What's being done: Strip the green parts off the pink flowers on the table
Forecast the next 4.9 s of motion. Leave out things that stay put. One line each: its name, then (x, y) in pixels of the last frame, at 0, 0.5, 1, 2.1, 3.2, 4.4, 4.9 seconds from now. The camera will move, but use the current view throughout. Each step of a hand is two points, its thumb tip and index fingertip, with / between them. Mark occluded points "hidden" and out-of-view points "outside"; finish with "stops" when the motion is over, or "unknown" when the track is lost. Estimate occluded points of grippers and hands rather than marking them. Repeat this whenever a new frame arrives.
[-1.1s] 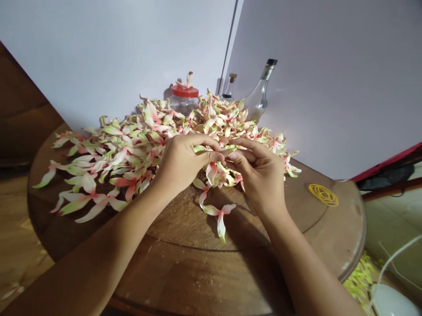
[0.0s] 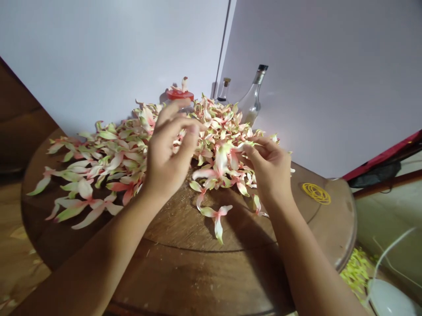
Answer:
stack of pink and green flower petals: (241, 151) (217, 157) (215, 157) (239, 158) (244, 228) stops
pink three-petal flower with green tips: (220, 165) (226, 222) stops
left hand: (200, 128)/(207, 134) (217, 156)/(219, 157) (215, 155)/(219, 157) unknown
right hand: (244, 146)/(246, 142) (222, 154)/(222, 150) (220, 157)/(223, 148) (243, 152)/(246, 140) (216, 175)/(210, 174) (213, 160)/(214, 159) (221, 158)/(230, 175)

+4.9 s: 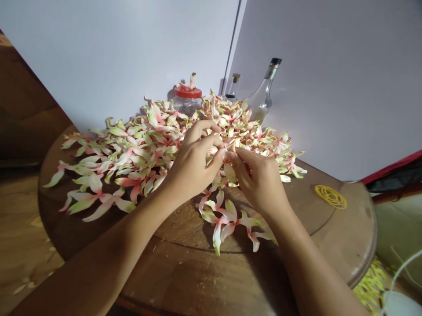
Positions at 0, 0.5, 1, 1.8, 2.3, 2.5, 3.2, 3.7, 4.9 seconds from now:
small clump of pink and green flower petals: (227, 151) (256, 151) (241, 148) (233, 153) (232, 153) (232, 153) (226, 157) (244, 156) (229, 153)
pink three-petal flower with green tips: hidden (185, 122) (234, 211) hidden hidden hidden hidden hidden hidden
pink three-petal flower with green tips: hidden hidden hidden hidden hidden hidden hidden (194, 127) (215, 208)
left hand: (219, 152)/(226, 156) (184, 121)/(187, 128) (233, 153)/(238, 152) (229, 153)/(230, 149) (230, 153)/(228, 151) (229, 151)/(230, 151) (217, 150)/(222, 153) (189, 122)/(198, 126) (226, 154)/(227, 149)
right hand: (230, 156)/(240, 174) (257, 146)/(257, 169) (246, 142)/(243, 162) (234, 150)/(227, 160) (231, 152)/(224, 156) (232, 152)/(226, 157) (227, 159)/(229, 169) (248, 149)/(246, 157) (229, 152)/(225, 156)

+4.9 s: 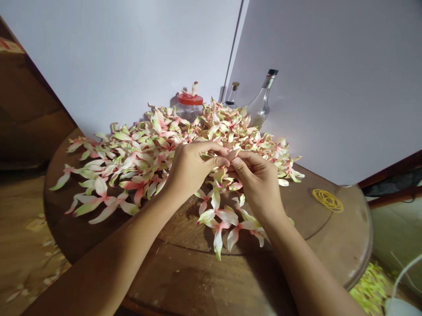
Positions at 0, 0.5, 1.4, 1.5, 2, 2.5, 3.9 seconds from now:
small clump of pink and green flower petals: (230, 159) (231, 159) (231, 157) (230, 157) (250, 158) (230, 156) (235, 166)
pink three-petal flower with green tips: hidden hidden hidden hidden (199, 138) (214, 210) (214, 210)
left hand: (227, 159)/(228, 155) (228, 159)/(229, 155) (223, 156)/(228, 160) (223, 157)/(225, 160) (190, 122)/(202, 134) (224, 161)/(227, 164) (194, 123)/(196, 133)
right hand: (231, 158)/(226, 162) (231, 158)/(227, 161) (227, 160)/(225, 162) (226, 161)/(224, 163) (253, 153)/(249, 157) (231, 157)/(225, 163) (241, 162)/(241, 168)

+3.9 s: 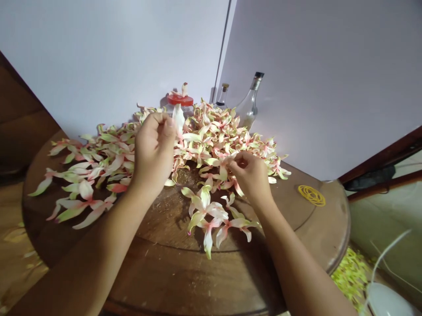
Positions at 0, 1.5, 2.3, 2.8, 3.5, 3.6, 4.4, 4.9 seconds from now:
small clump of pink and green flower petals: (224, 165) (216, 160) (233, 159) (218, 156) (217, 160) (216, 160) (227, 158) (221, 156)
pink three-petal flower with green tips: (179, 126) (199, 210) (199, 210) hidden hidden hidden hidden hidden
pink three-petal flower with green tips: hidden hidden (208, 155) (204, 204) (204, 204) (204, 204) hidden hidden
left hand: (179, 123)/(183, 133) (209, 159)/(215, 161) (195, 132)/(200, 151) (211, 159)/(217, 157) (209, 159)/(216, 160) (210, 159)/(214, 162) (219, 157)/(222, 156) (216, 161)/(219, 157)
right hand: (230, 161)/(230, 167) (216, 159)/(219, 164) (239, 150)/(240, 159) (217, 158)/(217, 164) (217, 159)/(218, 165) (216, 160)/(217, 166) (231, 152)/(231, 162) (220, 158)/(221, 164)

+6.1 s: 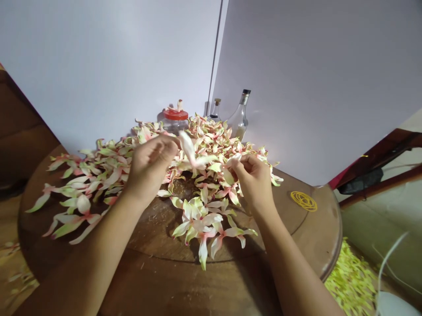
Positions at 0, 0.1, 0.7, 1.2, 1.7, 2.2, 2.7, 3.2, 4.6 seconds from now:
small clump of pink and green flower petals: (229, 168) (224, 167) (212, 170) (209, 172) (207, 170) (214, 165) (212, 163) (212, 164) (209, 174)
pink three-petal flower with green tips: (191, 154) (206, 163) (209, 226) stops
left hand: (179, 144)/(184, 152) (199, 159)/(201, 162) (211, 173)/(212, 172) (205, 170)/(209, 171) (203, 166)/(207, 168) (197, 178)/(195, 180) (188, 189)/(189, 194) unknown
right hand: (231, 160)/(234, 170) (227, 160)/(230, 170) (211, 169)/(214, 177) (210, 172)/(214, 177) (207, 172)/(206, 176) (216, 164)/(218, 175) (214, 165)/(217, 176) (214, 166)/(216, 176) (207, 174)/(205, 177)

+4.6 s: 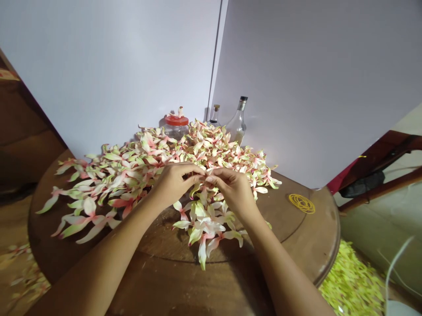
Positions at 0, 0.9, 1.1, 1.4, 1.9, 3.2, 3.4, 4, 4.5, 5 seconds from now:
small clump of pink and green flower petals: (207, 177) (213, 177) (230, 170) (214, 170) (209, 169) hidden hidden hidden hidden hidden
pink three-petal flower with green tips: hidden (188, 159) (189, 186) (192, 235) (192, 235) hidden hidden hidden hidden hidden
small heap of pink and green flowers: hidden hidden hidden (208, 227) (208, 227) (188, 226) (188, 218) (191, 233) (189, 238) (200, 242)
left hand: (203, 176)/(206, 177) (184, 161)/(186, 165) unknown
right hand: (205, 177)/(203, 180) (218, 177)/(217, 181) (231, 168)/(231, 174) (217, 168)/(216, 174) (211, 171)/(209, 176) (187, 237)/(183, 217) (193, 227)/(185, 222) (203, 269)/(197, 231) (208, 250)/(191, 242) (228, 266)/(206, 265)

